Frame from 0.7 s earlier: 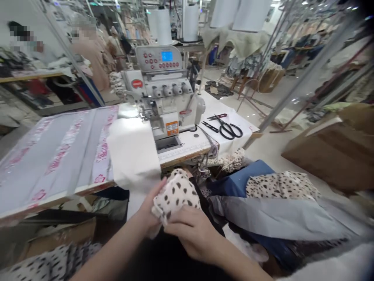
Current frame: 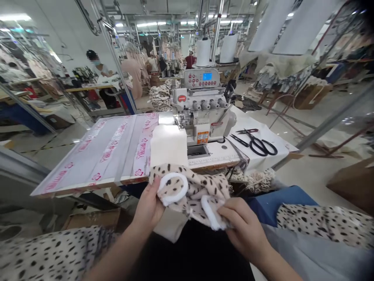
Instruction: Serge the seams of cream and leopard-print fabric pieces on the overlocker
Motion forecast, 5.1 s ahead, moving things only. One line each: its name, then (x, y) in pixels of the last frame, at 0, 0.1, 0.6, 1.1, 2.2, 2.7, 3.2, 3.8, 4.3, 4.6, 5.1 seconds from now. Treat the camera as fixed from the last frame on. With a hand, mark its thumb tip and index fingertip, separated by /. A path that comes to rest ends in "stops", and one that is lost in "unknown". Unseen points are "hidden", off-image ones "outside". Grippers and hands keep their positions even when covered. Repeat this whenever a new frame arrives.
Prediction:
leopard-print fabric piece with ears: (192, 194) (195, 196) (195, 204) (189, 204) (235, 225) (214, 199) (164, 172) (170, 165) (168, 160) (168, 161) (169, 157)
left hand: (162, 178)/(167, 173) (160, 182)/(166, 176) (155, 188)/(160, 180) (158, 188)/(165, 180) (199, 214)/(206, 204) (121, 177)/(121, 172) (176, 131)/(171, 133) (177, 127)/(175, 131) (177, 129)/(172, 134) (176, 130)/(174, 132) (175, 129)/(175, 130)
right hand: (230, 216)/(216, 215) (235, 216)/(224, 216) (235, 221)/(228, 225) (224, 218)/(215, 210) unknown

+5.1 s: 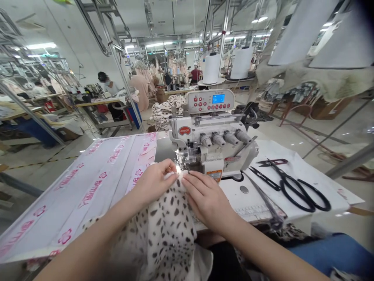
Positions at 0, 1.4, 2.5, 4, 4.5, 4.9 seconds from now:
leopard-print fabric piece with ears: (164, 230) (170, 228) (175, 221) (147, 223) (142, 206) (136, 241)
cream fabric piece: (203, 261) (202, 266) (197, 265) (184, 242) stops
left hand: (175, 174)/(175, 175) (178, 182)/(186, 178) (173, 166)/(172, 172) (115, 213)/(110, 199) (145, 268)/(125, 247) outside
right hand: (189, 192)/(180, 181) (190, 224)/(204, 238) (196, 248)/(218, 260) outside/(158, 268) outside outside

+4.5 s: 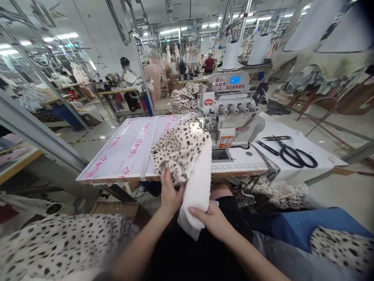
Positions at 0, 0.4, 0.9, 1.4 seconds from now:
leopard-print fabric piece with ears: (178, 148) (178, 161) (183, 166) (188, 166)
cream fabric piece: (198, 187) (202, 190) (206, 191) (213, 178)
left hand: (180, 181)/(170, 167) (174, 195)/(175, 190) (184, 209)/(188, 203) (194, 218)/(200, 216)
right hand: (189, 208)/(187, 208) (193, 223)/(192, 212) (194, 233)/(190, 230) (202, 216)/(200, 224)

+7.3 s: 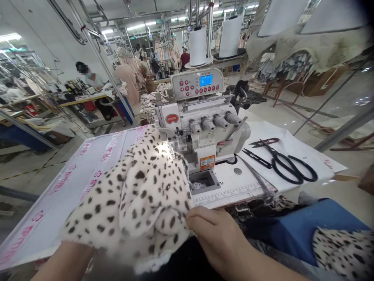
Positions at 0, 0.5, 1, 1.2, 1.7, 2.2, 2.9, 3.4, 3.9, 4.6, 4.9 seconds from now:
leopard-print fabric piece with ears: (143, 199) (145, 186) (162, 183) (163, 185) (159, 186) (158, 177) (151, 168) (156, 157) (156, 160) (155, 156) (149, 153)
cream fabric piece: hidden hidden (101, 198) (110, 199) (102, 196) (101, 196) (128, 200) (173, 176) (158, 234) (169, 222) (164, 215)
right hand: (202, 223)/(189, 234) (193, 210)/(182, 219) (189, 209)/(178, 217) (193, 210)/(180, 215) (193, 198)/(181, 200) (190, 194)/(181, 193) (185, 168)/(176, 166) (167, 187)/(164, 181) (161, 199)/(161, 193) (178, 193)/(178, 204) (178, 182)/(179, 192)

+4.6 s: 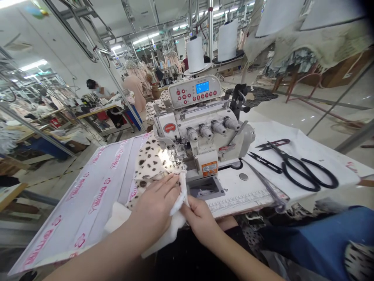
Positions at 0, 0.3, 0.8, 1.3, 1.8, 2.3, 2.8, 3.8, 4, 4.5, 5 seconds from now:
leopard-print fabric piece with ears: (155, 165) (150, 162) (155, 169) (152, 190) (147, 185) (148, 183) (146, 180) (144, 181) (143, 183) (142, 177) (148, 180)
cream fabric piece: (168, 232) (164, 225) (168, 219) (179, 228) (180, 227) (180, 224) (178, 214) (178, 218) (180, 222) (179, 203) (159, 252)
left hand: (167, 202)/(181, 189) (171, 187)/(183, 179) (135, 193)/(139, 181) (158, 244)/(161, 247) (166, 196)/(175, 178) (169, 199)/(183, 186) (168, 181)/(179, 170) (174, 180)/(179, 174) (178, 182)/(180, 179) (161, 188)/(165, 178) (167, 216)/(156, 223)
right hand: (178, 202)/(179, 213) (178, 191)/(181, 201) (180, 229)/(180, 229) (182, 212)/(177, 203) (186, 197)/(180, 194) (182, 204)/(183, 213) (180, 193)/(183, 199) (181, 196)/(189, 205) (182, 200)/(191, 209) (178, 197)/(178, 195) unknown

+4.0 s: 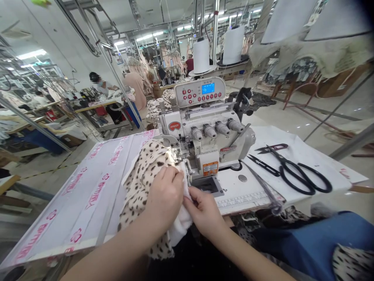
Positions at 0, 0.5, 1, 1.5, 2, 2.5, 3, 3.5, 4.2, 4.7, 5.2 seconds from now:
leopard-print fabric piece with ears: (146, 180) (145, 173) (152, 176) (157, 181) (162, 202) (163, 202) (159, 193) (156, 183) (152, 222) (141, 236) (147, 240)
cream fabric piece: (181, 219) (180, 201) (162, 246) (183, 242) (191, 243) (192, 240) (182, 226) (192, 243) outside outside outside
left hand: (180, 179)/(182, 177) (163, 185)/(168, 175) (170, 212)/(158, 218) (173, 223)/(184, 206) (172, 190)/(179, 182) (170, 176)/(177, 168) (164, 162)/(170, 158) (142, 237)/(150, 224) outside outside outside
right hand: (183, 198)/(192, 207) (180, 194)/(180, 192) unknown

